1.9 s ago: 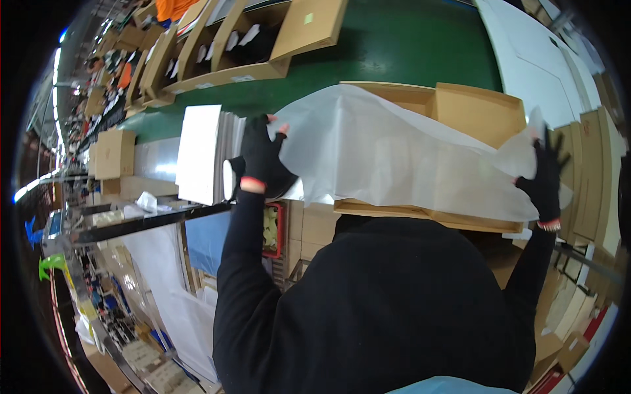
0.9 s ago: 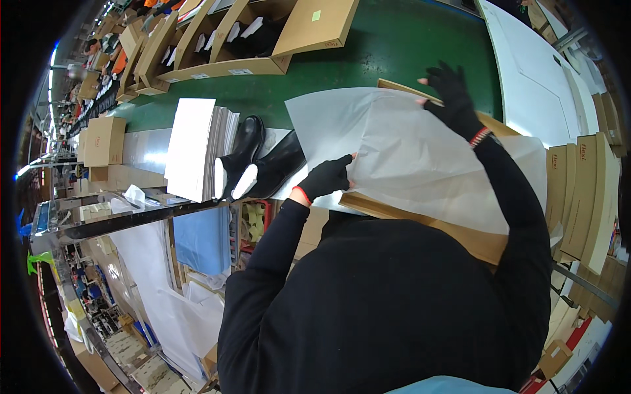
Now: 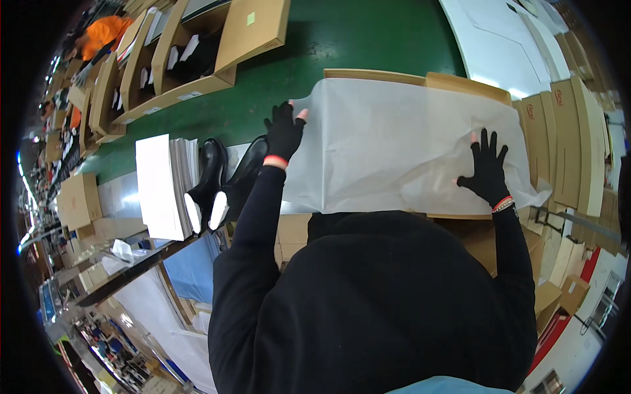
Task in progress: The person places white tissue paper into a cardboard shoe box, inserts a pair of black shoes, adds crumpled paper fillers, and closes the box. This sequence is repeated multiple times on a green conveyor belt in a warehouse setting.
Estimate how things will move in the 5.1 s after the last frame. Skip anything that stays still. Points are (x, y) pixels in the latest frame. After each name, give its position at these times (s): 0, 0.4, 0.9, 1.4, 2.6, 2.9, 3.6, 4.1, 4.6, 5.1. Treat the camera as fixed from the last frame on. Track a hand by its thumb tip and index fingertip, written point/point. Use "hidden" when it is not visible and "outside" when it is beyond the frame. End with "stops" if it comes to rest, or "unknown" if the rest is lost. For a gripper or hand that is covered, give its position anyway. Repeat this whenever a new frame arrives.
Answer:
cardboard shoe box: (419, 143) (419, 143) (419, 143) (420, 147) (429, 144) (427, 141) (432, 156) stops
white tissue paper sheet: (399, 148) (403, 135) (414, 148) (411, 145) (419, 151) (416, 145) (409, 149) (409, 168) (409, 168) (444, 166)
black ankle boot: (206, 182) (206, 182) (206, 182) (206, 182) (206, 182) (206, 182) (206, 182) (174, 188) (327, 144) (398, 129)
left hand: (307, 117)/(293, 106) (337, 157)/(318, 130) (326, 191)/(319, 164) (412, 213)/(427, 189) (338, 186)/(333, 170) (339, 187)/(332, 170) (213, 229)/(195, 221) (116, 191)/(130, 179) (254, 137)/(274, 132) (344, 189)/(343, 155)
right hand: (460, 179)/(475, 135) (389, 143)/(388, 105) (430, 187)/(429, 149) (422, 96)/(430, 75) (384, 155)/(386, 111) (380, 152)/(382, 110) (384, 177)/(381, 126) (353, 159)/(350, 119) (344, 154)/(340, 136) (411, 124)/(401, 125)

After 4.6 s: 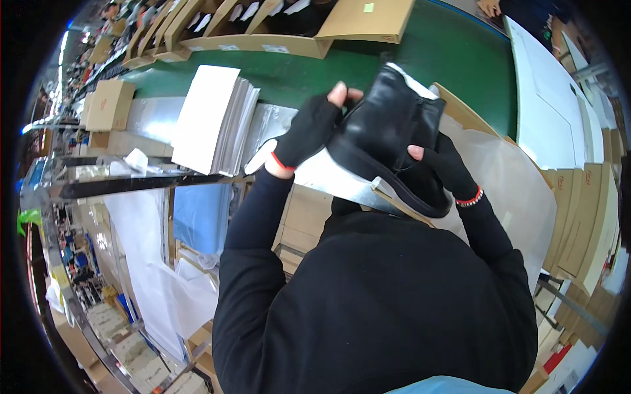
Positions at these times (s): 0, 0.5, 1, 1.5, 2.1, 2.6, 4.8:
white tissue paper sheet: (488, 192) (481, 195) (481, 191) (485, 187) (484, 182) (472, 190) (492, 202)
black ankle boot: (389, 138) (445, 155) (425, 140) (445, 140) hidden hidden hidden
left hand: (345, 97)/(358, 103) (383, 187)/(396, 155) (380, 168)/(374, 151) (438, 178)/(438, 164) (383, 218)/(404, 196) (325, 137)/(330, 123) (414, 165)/(423, 135)
right hand: (414, 146)/(409, 133) (461, 152)/(451, 150) (439, 144)/(422, 144) (471, 178)/(459, 170) (414, 184)/(420, 158) (445, 202)/(462, 171) (482, 239)/(503, 239)

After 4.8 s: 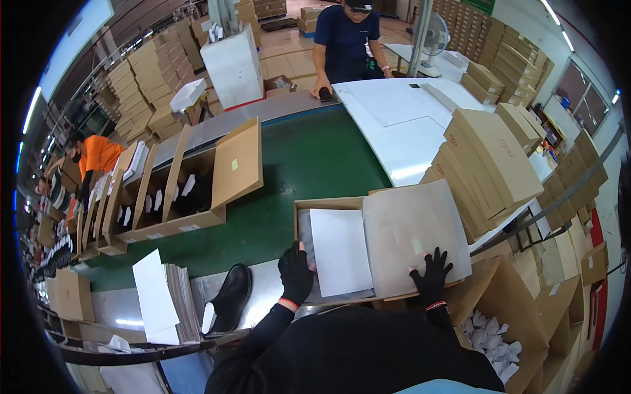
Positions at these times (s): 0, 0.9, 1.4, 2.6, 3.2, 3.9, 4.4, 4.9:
white tissue paper sheet: (394, 241) (394, 241) (364, 252) (372, 254) (316, 251) (312, 261) (306, 257) (306, 256)
black ankle boot: (229, 298) (231, 296) (296, 270) (322, 271) stops
left hand: (313, 267)/(302, 243) (235, 316)/(222, 300) (286, 281)/(290, 262) (272, 267)/(261, 255) (289, 289)/(278, 261) (299, 302)/(303, 272) (269, 299)/(276, 294) (250, 289)/(258, 281)
right hand: (409, 271)/(427, 254) (385, 279)/(398, 261) (383, 279)/(396, 267) (404, 264)/(406, 254) (306, 285)/(295, 256) (343, 280)/(341, 265) (326, 272)/(324, 263) (340, 294)/(337, 279)

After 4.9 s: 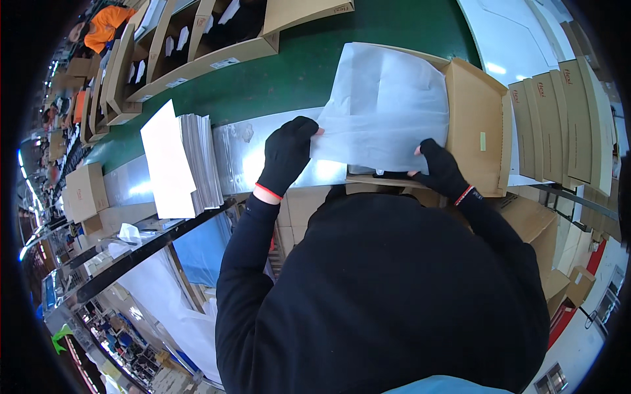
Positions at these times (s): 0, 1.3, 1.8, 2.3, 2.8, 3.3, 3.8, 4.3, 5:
cardboard shoe box: (434, 123) (436, 122) (452, 114) (440, 142) (422, 150) hidden (611, 131) hidden hidden
white tissue paper sheet: (385, 110) (403, 121) (422, 123) hidden hidden hidden hidden hidden hidden
cardboard shoe box: (258, 25) (258, 25) (258, 25) (258, 25) (258, 25) (258, 25) (258, 25) (258, 25) (275, 5)
left hand: (305, 140)/(319, 131) (385, 95)/(360, 81) (316, 43)/(334, 44) (386, 153)/(381, 123) (360, 152)/(359, 138) (545, 169)/(536, 71) (438, 141)/(437, 110) (433, 142)/(433, 124) (265, 49)/(262, 39)
right hand: (413, 170)/(416, 151) (497, 164)/(517, 171) (510, 167)/(515, 160) (483, 181)/(493, 176) (455, 200)/(452, 189) unknown

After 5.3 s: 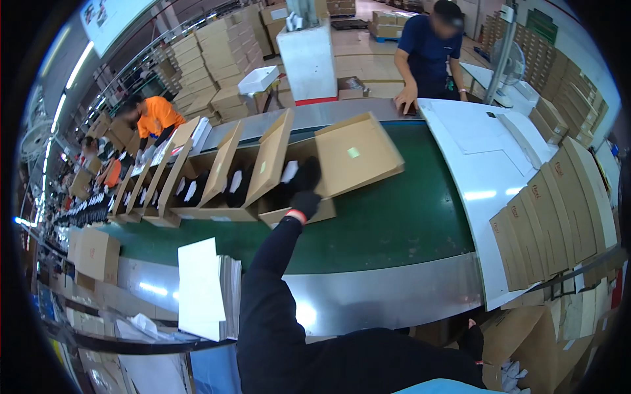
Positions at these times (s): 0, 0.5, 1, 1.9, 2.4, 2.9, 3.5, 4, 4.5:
cardboard shoe box: (320, 175) (396, 269) (405, 269) (413, 280) (410, 277) (413, 279) (403, 282) (404, 281) (407, 290)
pair of black boots: (296, 180) (358, 261) (366, 258) (282, 277) (278, 282) stops
white tissue paper sheet: hidden outside outside outside outside outside outside outside (145, 373)
left hand: (318, 205)/(319, 204) (390, 296)/(389, 286) (387, 264)/(369, 242) (275, 290)/(257, 274) (255, 303)/(251, 299) (167, 373)/(172, 369) (150, 342)/(151, 349) (137, 347)/(138, 344) (157, 345)/(155, 335)
right hand: (469, 326)/(471, 320) (495, 266)/(496, 260) (389, 315)/(385, 302) (406, 308)/(405, 299) (417, 289)/(411, 279) (400, 328)/(392, 316) (385, 311)/(380, 298) (392, 315)/(388, 304) (362, 299)/(349, 278)

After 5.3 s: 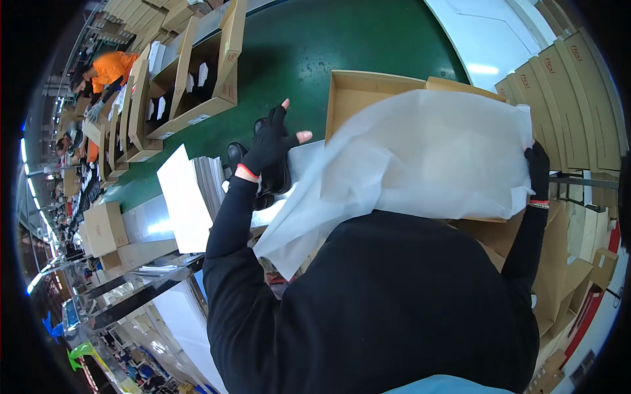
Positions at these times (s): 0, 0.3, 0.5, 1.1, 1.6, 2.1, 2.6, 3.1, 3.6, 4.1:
cardboard shoe box: (409, 113) (409, 113) (409, 113) (409, 113) (409, 113) (414, 145) (418, 155) (437, 142) stops
white tissue paper sheet: (404, 163) (414, 170) (391, 176) (383, 139) (402, 145) (388, 148) (377, 147) (398, 133) (413, 133) (412, 141)
left hand: (305, 133)/(288, 104) (300, 201)/(299, 167) (270, 154)/(280, 147) (301, 84)/(295, 68) (337, 172)/(321, 147) (341, 168)/(334, 150) (341, 169)/(336, 148) (346, 176)/(333, 153) (358, 177)/(345, 157) (246, 211)/(217, 198)
right hand: (525, 147)/(526, 137) (543, 163)/(544, 156) (548, 161)/(550, 156) (558, 156)/(560, 154) (482, 144)/(498, 119) (402, 92)/(398, 74) (368, 75)/(368, 74) (402, 161)/(396, 113) (415, 158)/(409, 114) (406, 179)/(407, 134)

